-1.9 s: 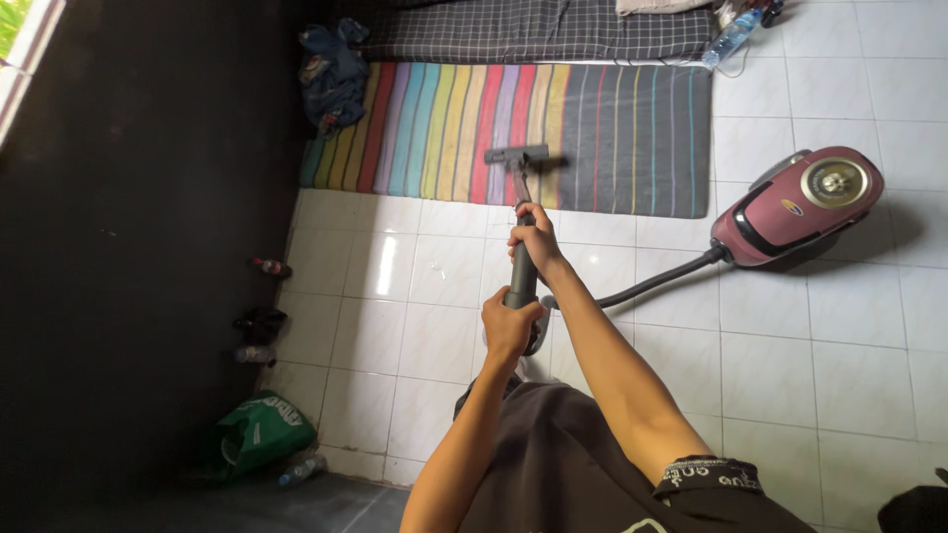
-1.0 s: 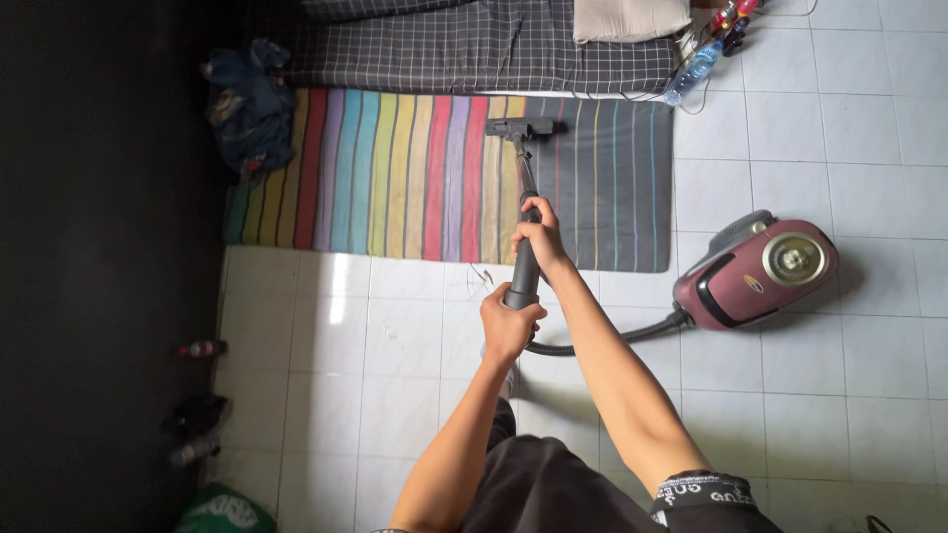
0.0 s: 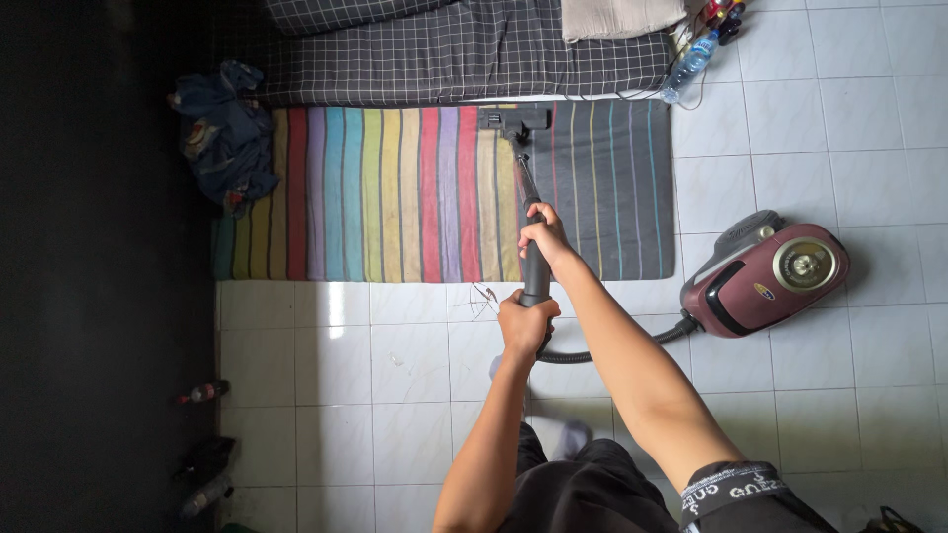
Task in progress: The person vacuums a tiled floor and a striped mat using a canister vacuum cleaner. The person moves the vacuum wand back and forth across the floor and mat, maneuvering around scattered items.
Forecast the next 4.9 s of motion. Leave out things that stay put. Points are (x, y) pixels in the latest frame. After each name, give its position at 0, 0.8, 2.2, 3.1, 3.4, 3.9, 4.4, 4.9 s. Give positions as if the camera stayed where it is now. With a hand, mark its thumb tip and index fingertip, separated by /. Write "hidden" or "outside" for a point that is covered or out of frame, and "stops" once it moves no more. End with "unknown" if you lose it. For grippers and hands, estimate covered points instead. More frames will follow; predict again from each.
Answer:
grey vacuum wand with floor nozzle and hose: (535, 225) (551, 299) (585, 372) (584, 378) (583, 381) (593, 409) (577, 345) (570, 237)
left hand: (554, 308)/(544, 303) (576, 400)/(565, 393) (610, 483)/(598, 469) (604, 490)/(589, 474) (602, 495)/(588, 477) (621, 519)/(606, 499) (597, 453)/(580, 430) (592, 331)/(576, 321)
right hand: (525, 239)/(529, 215) (535, 308)/(539, 282) (567, 369)/(573, 342) (565, 377)/(571, 343) (565, 379)/(571, 345) (572, 385)/(575, 354) (559, 342)/(564, 311) (556, 246)/(560, 219)

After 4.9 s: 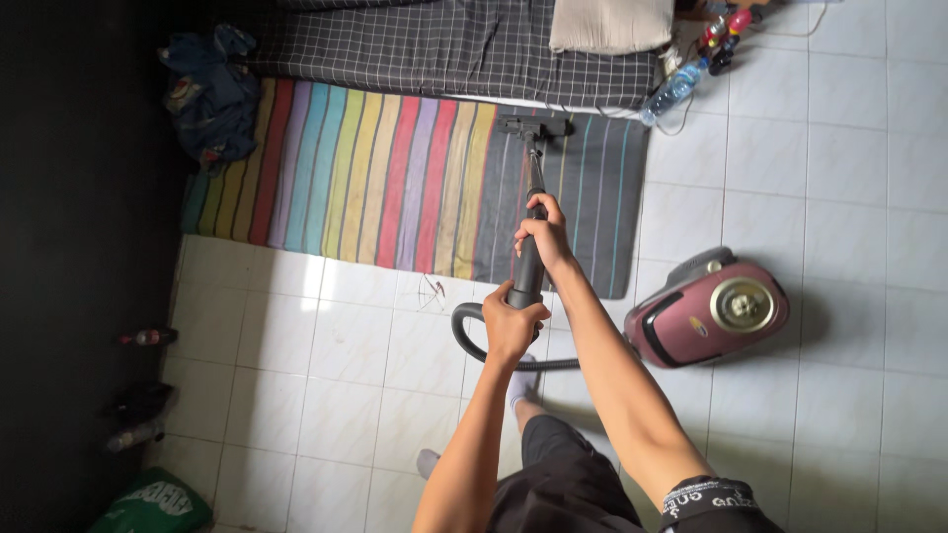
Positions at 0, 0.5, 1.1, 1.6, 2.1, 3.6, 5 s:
grey vacuum wand with floor nozzle and hose: (535, 221) (542, 206) (544, 268) (550, 326) (560, 345) (593, 366) (619, 427)
left hand: (544, 309)/(533, 299) (548, 292)/(539, 284) (546, 368)/(535, 357) (557, 430)/(547, 417) (566, 454)/(557, 442) (607, 480)/(592, 471) outside/(611, 523)
right hand: (523, 229)/(530, 204) (529, 221)/(539, 194) (527, 286)/(538, 254) (536, 336)/(545, 302) (546, 354)/(556, 321) (573, 376)/(581, 345) (600, 410)/(609, 376)

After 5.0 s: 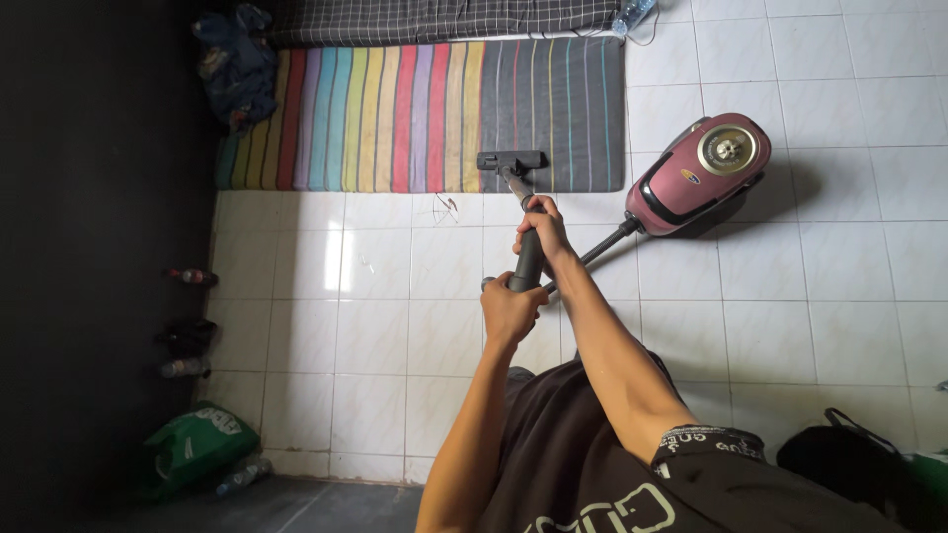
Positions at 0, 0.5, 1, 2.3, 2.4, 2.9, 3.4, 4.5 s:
grey vacuum wand with floor nozzle and hose: (533, 225) (530, 163) (524, 78) (526, 170) (526, 176) (532, 184) (529, 192) (561, 206)
left hand: (542, 293)/(530, 289) (541, 249)/(532, 242) (535, 147)/(527, 146) (537, 245)/(528, 245) (540, 250)/(531, 250) (545, 257)/(536, 257) (541, 264)/(534, 264) (583, 279)/(574, 279)
right hand: (523, 228)/(530, 204) (520, 185)/(526, 160) (517, 101)/(521, 81) (516, 191)/(521, 169) (517, 197)/(521, 175) (523, 204)/(527, 182) (520, 208)/(523, 190) (549, 222)/(550, 203)

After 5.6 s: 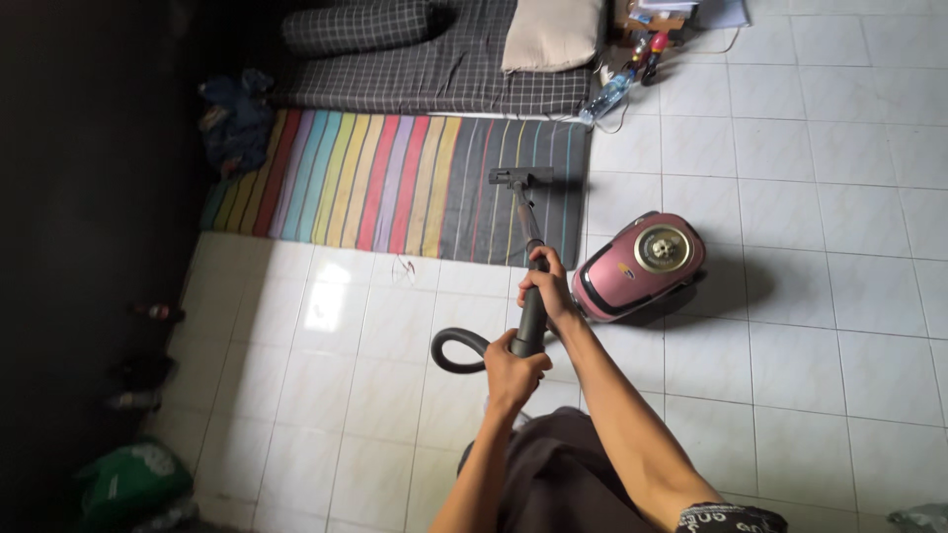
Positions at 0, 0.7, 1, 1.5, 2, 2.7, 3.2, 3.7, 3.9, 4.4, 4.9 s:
grey vacuum wand with floor nozzle and hose: (536, 264) (523, 204) (535, 157) (541, 161) (532, 214) (539, 244) (545, 253) (551, 258) (553, 262) (550, 268) (532, 270)
left hand: (546, 359)/(535, 347) (528, 285)/(523, 276) (537, 226)/(531, 219) (544, 226)/(538, 227) (536, 286)/(530, 284) (541, 312)/(535, 310) (546, 322)/(539, 321) (555, 327)/(547, 322) (559, 332)/(551, 332) (555, 331)/(547, 333) (535, 335)/(527, 335)
right hand: (525, 283)/(532, 257) (515, 224)/(520, 203) (524, 180)/(530, 162) (531, 184)/(537, 167) (522, 234)/(529, 213) (531, 262)/(538, 242) (536, 269)/(544, 251) (542, 275)/(550, 256) (545, 280)/(552, 260) (542, 284)/(548, 265) (521, 284)/(528, 265)

